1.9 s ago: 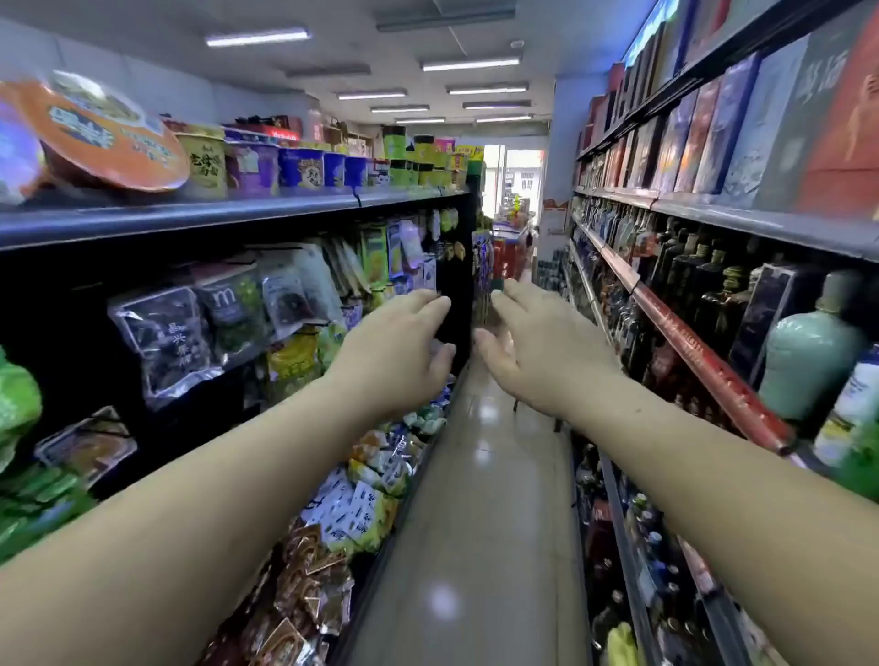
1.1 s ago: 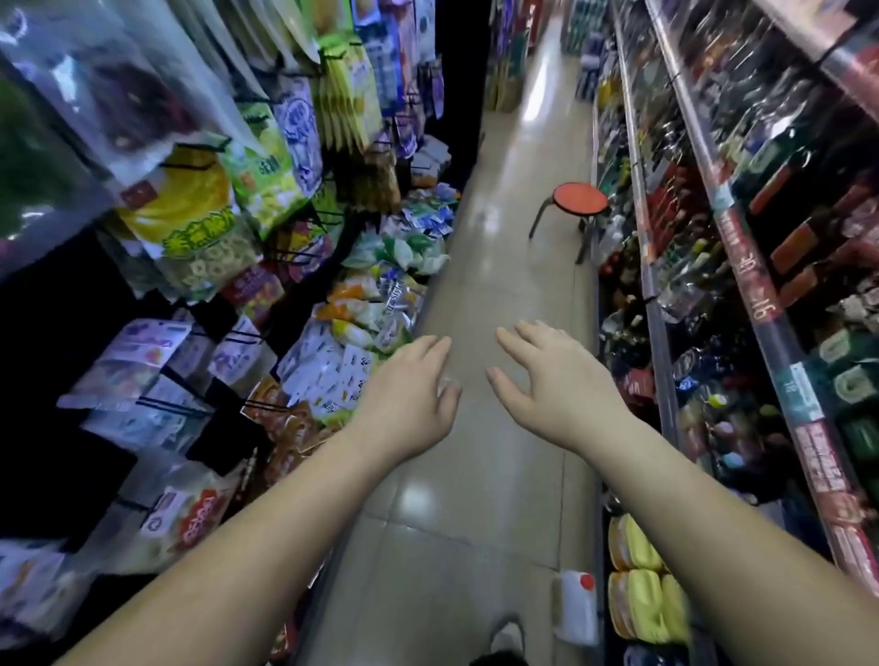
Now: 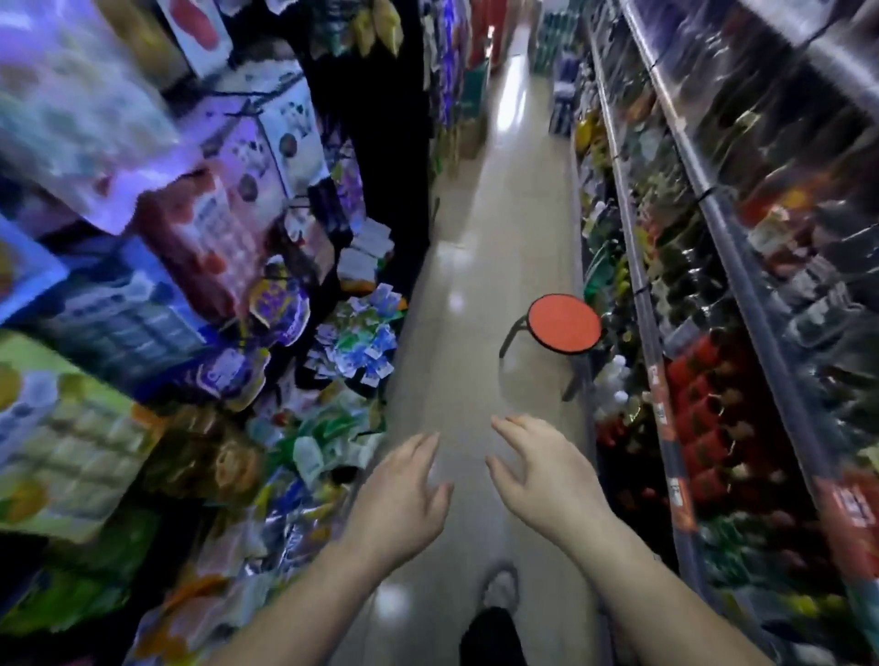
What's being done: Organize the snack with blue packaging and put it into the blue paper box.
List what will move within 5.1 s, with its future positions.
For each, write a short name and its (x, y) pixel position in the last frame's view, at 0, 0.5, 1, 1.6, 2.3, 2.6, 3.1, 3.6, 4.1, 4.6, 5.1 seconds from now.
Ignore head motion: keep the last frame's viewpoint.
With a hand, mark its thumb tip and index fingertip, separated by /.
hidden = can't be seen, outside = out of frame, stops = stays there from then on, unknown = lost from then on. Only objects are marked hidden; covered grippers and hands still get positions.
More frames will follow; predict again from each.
first stack of blue snack packets: hidden hidden hidden hidden (386, 294) (386, 294) (386, 300) (382, 316) (375, 330) (371, 343) (378, 345)
left hand: (449, 475)/(434, 424) (455, 254)/(438, 236) (434, 166)/(422, 160) (404, 152)/(390, 153) (408, 239)/(395, 241) (403, 278)/(392, 280) (406, 289)/(393, 290) (393, 307)/(380, 303) (391, 331)/(375, 331) stops
right hand: (491, 460)/(496, 421) (480, 240)/(476, 226) (455, 146)/(451, 141) (409, 141)/(400, 146) (407, 224)/(398, 226) (402, 261)/(397, 265) (404, 275)/(400, 279) (394, 301)/(377, 295) (384, 309)/(375, 300) (372, 311)/(362, 307) (382, 331)/(360, 322)

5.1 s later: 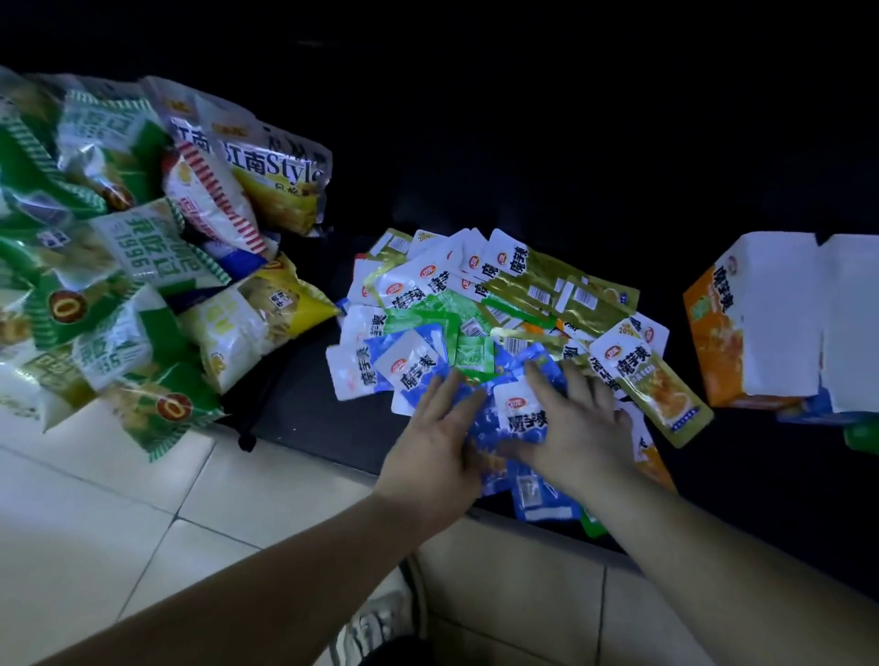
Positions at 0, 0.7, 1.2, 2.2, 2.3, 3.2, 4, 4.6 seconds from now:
first stack of blue snack packets: (515, 433) (549, 415) (559, 378) (536, 404) (529, 404) (543, 407) outside outside
left hand: (477, 442)/(480, 384) (481, 435)/(452, 375) (390, 389)/(385, 393) (474, 361)/(480, 364) (487, 361)/(494, 364) (546, 414)/(511, 364) outside (864, 576)/outside
right hand: (491, 436)/(528, 353) (563, 406)/(576, 323) (565, 374)/(590, 293) (577, 392)/(571, 362) (552, 402)/(549, 367) (535, 427)/(535, 382) outside outside

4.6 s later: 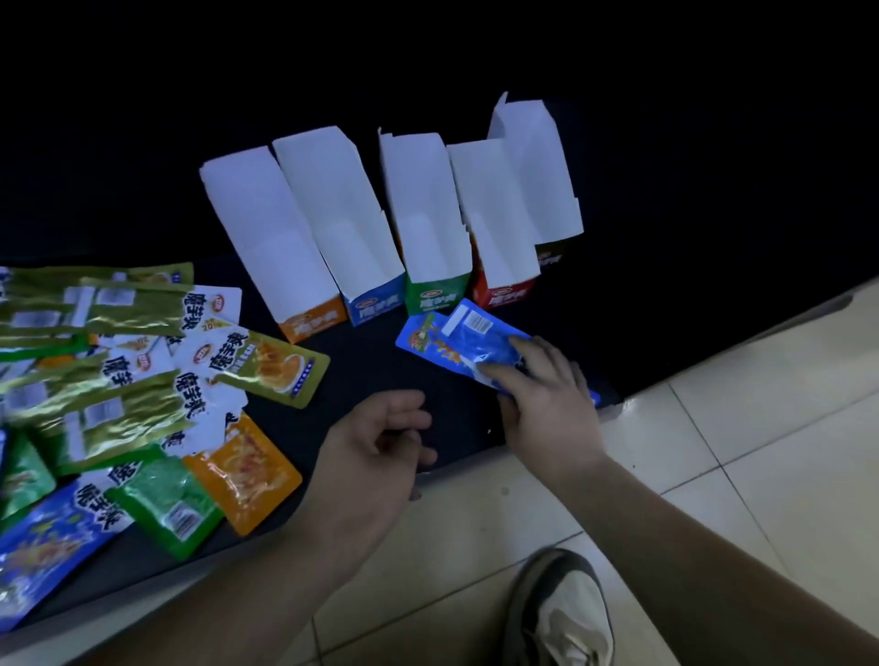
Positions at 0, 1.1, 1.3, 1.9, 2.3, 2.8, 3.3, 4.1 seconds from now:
first stack of blue snack packets: (481, 352) (306, 360) stops
second stack of blue snack packets: (48, 542) (39, 490) outside (53, 477) (119, 478) (19, 445) (66, 402) (142, 385)
gold snack packet with barcode: (135, 416) (135, 416) (159, 424) (130, 429) (177, 404) stops
left hand: (405, 430)/(423, 395) (44, 542)/(17, 497) outside outside (54, 515)/(8, 462) outside outside outside
right hand: (509, 409)/(489, 377) (162, 471)/(167, 404) (175, 454)/(185, 407) (52, 478)/(117, 394) (12, 585)/(26, 435) outside outside (72, 397)/(75, 323)

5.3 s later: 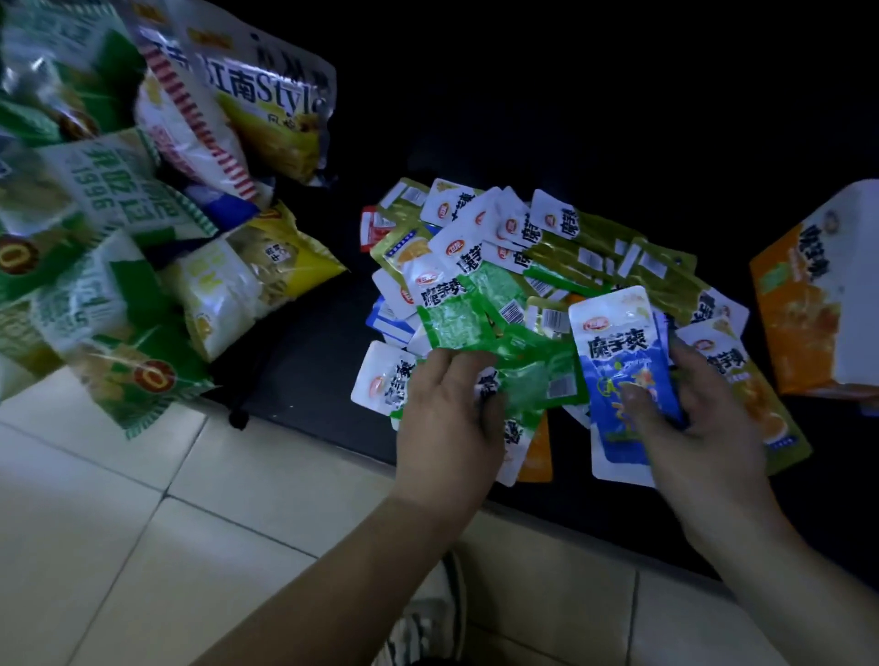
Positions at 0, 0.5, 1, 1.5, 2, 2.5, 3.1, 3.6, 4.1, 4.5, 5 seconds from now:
second stack of blue snack packets: (626, 380) (572, 383) (587, 383) (614, 398) (689, 411) outside outside outside outside outside outside
bunch of green snack packets: (488, 391) (469, 401) (460, 352) (518, 375) (572, 361) outside outside outside outside outside outside
left hand: (499, 393)/(492, 363) (438, 423)/(427, 374) (424, 362)/(384, 365) (520, 412)/(498, 373) (534, 381)/(512, 366) outside/(845, 458) (878, 614)/outside outside outside outside outside
right hand: (628, 386)/(661, 330) (578, 390)/(604, 322) (593, 393)/(608, 328) (610, 402)/(643, 333) (692, 414)/(740, 349) outside outside outside outside outside outside

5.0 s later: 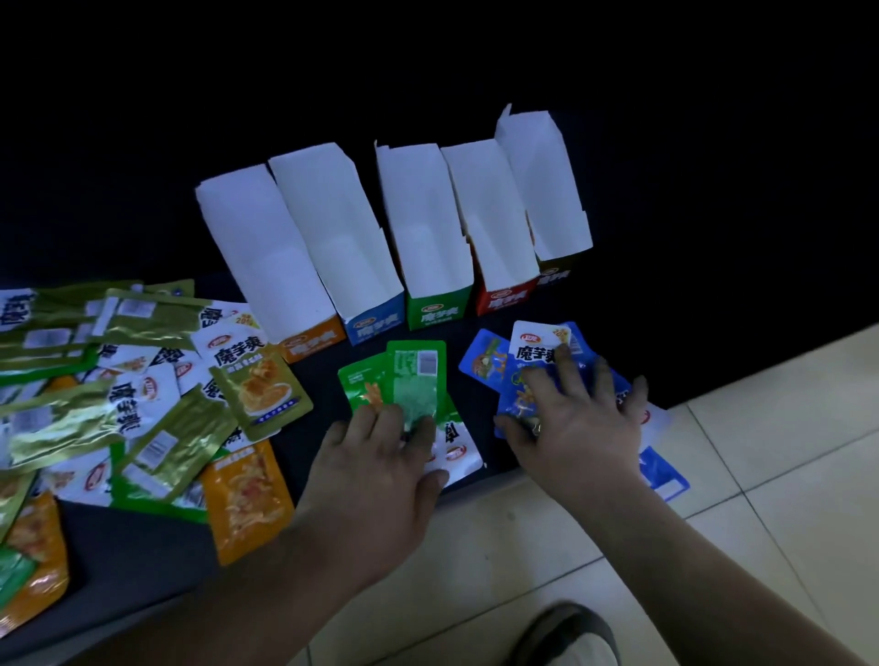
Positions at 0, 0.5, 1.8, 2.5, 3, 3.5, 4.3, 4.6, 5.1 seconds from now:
first stack of blue snack packets: (584, 409) (562, 388) (595, 393) (595, 393) (595, 393) (595, 393) (595, 393) (583, 386) (578, 409)
second stack of blue snack packets: (536, 382) (549, 361) (541, 355) (541, 355) (541, 355) (541, 355) (541, 355) (568, 338) (572, 334)
bunch of green snack packets: (409, 408) (432, 406) (475, 399) (466, 400) (466, 400) (466, 400) (446, 378) (463, 400) (448, 403)
gold snack packet with food picture: (253, 375) (253, 375) (253, 375) (253, 375) (253, 375) (232, 374) (236, 386) stops
gold snack packet with barcode: (181, 442) (181, 442) (181, 442) (181, 442) (181, 442) (156, 438) (100, 450) stops
left hand: (431, 476)/(413, 443) (439, 453)/(422, 416) (454, 479)/(465, 444) (399, 526)/(420, 477) (289, 534)/(308, 482) (193, 536)/(212, 484) (260, 505)/(279, 455) (333, 505)/(351, 461) (345, 509)/(360, 465)
right hand: (503, 413)/(531, 374) (534, 399)/(552, 354) (534, 460)/(525, 447) (493, 457)/(540, 397) (352, 478)/(350, 449) (186, 465)/(195, 411) (406, 389)/(426, 349) (506, 406)/(523, 382) (428, 451)/(424, 415)

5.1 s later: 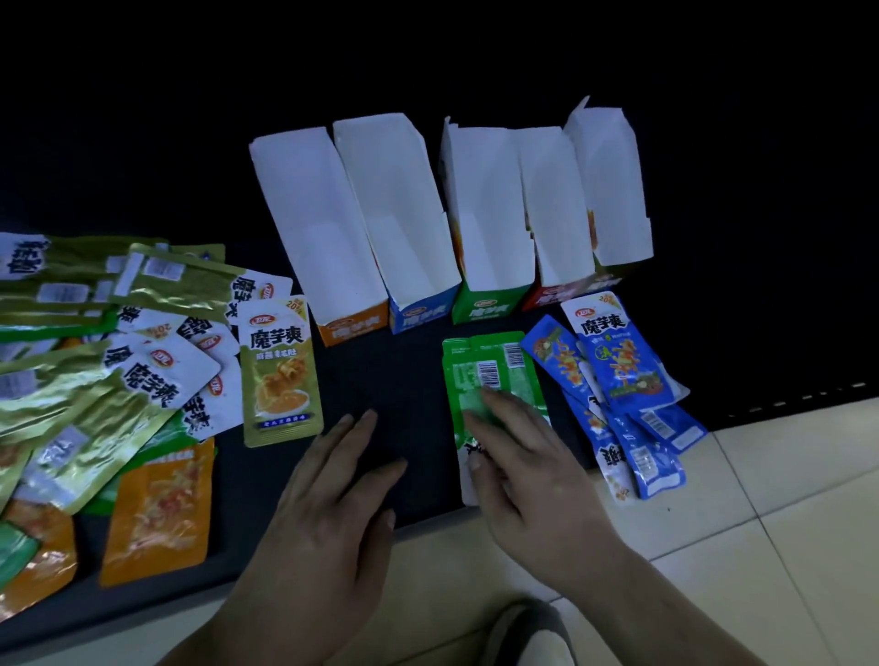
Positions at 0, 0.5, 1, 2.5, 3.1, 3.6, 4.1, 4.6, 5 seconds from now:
bunch of green snack packets: (494, 405) (493, 400) (516, 392) stops
gold snack packet with food picture: (279, 371) (279, 371) (279, 371) (251, 418) (253, 445) (254, 444) (254, 449) (389, 409) (407, 402)
gold snack packet with barcode: (117, 426) (117, 426) (117, 426) (13, 400) (263, 466) (259, 458) (257, 461) (395, 417) (411, 414)
orange snack packet: (159, 508) (159, 508) (159, 508) (159, 508) (144, 495) (53, 485) (194, 477) (268, 455) (355, 420)
left hand: (387, 511)/(401, 464) (479, 491)/(479, 446) (325, 469)/(317, 412) (16, 411)/outside (107, 546)/(72, 486) outside (123, 515)/(98, 457) (235, 475)/(235, 446) (382, 514)/(353, 472)
right hand: (477, 455)/(469, 416) (526, 411)/(522, 360) (414, 417)/(408, 381) (240, 434)/(231, 367) (242, 440)/(280, 352) (246, 424)/(283, 364) (264, 454)/(248, 432) (400, 416)/(391, 382) (410, 459)/(401, 429)

